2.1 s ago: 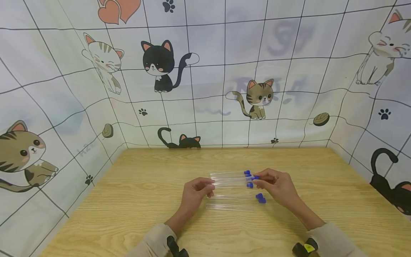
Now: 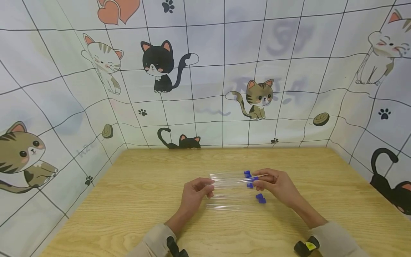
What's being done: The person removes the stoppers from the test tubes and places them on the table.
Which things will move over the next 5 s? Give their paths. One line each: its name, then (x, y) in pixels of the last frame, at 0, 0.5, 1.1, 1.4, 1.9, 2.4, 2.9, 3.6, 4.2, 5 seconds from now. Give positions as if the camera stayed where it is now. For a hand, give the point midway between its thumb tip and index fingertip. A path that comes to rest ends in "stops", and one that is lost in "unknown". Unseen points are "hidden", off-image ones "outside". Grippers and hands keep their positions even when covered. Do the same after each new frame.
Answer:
clear test tube: (232, 181) (233, 183) (232, 185) (232, 184) (232, 185) (232, 183) (200, 169) (221, 182) (226, 187) (229, 190)
blue stopper: (255, 178) (256, 182) (255, 184) (255, 184) (256, 184) (254, 182) (283, 166) (263, 180) (260, 186) (255, 189)
left hand: (215, 185) (216, 185) (216, 185) (216, 185) (216, 186) (215, 184) (189, 172) (205, 182) (209, 186) (212, 190)
right hand: (258, 181) (258, 184) (258, 186) (258, 186) (259, 186) (258, 185) (283, 168) (266, 182) (263, 188) (259, 190)

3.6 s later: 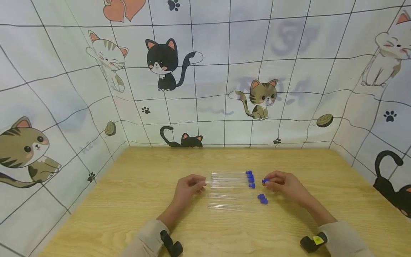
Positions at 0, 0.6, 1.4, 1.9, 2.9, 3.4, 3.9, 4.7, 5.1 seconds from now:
clear test tube: (223, 181) (228, 186) (231, 189) stops
blue stopper: (265, 181) (263, 187) (258, 189) stops
clear test tube: (231, 186) (231, 186) (231, 186) (231, 186) (231, 186) (231, 186) (231, 184) (232, 181) (232, 178)
blue stopper: (252, 186) (252, 186) (252, 186) (252, 186) (252, 186) (252, 186) (252, 184) (254, 181) (255, 177)
left hand: (207, 182) (211, 185) (214, 189) (214, 189) (211, 182) (213, 183) (213, 184) (215, 180) (215, 177)
right hand: (269, 183) (266, 188) (261, 190) (261, 189) (263, 180) (260, 184) (258, 184) (260, 182) (260, 179)

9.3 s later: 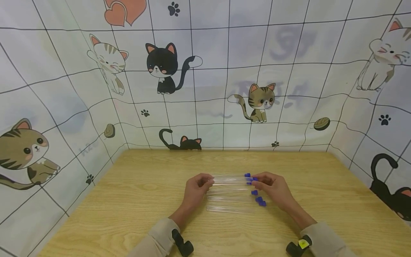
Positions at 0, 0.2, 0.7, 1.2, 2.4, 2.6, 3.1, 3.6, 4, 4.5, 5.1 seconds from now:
clear test tube: (232, 180) (231, 180) (231, 182) (231, 182) (226, 178) (227, 178) (229, 182) (230, 184) (230, 185) (230, 187) (230, 189)
blue stopper: (254, 179) (254, 180) (253, 184) (253, 184) (264, 174) (264, 176) (261, 181) (260, 182) (257, 184) (255, 188) (254, 189)
right hand: (256, 181) (256, 181) (254, 185) (254, 187) (265, 175) (265, 176) (263, 180) (261, 182) (260, 184) stops

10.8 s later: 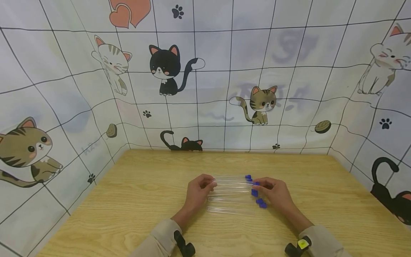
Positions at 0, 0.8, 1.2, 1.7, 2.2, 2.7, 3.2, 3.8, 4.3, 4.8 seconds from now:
blue stopper: (256, 183) (257, 181) (256, 182) (254, 186) (254, 188) stops

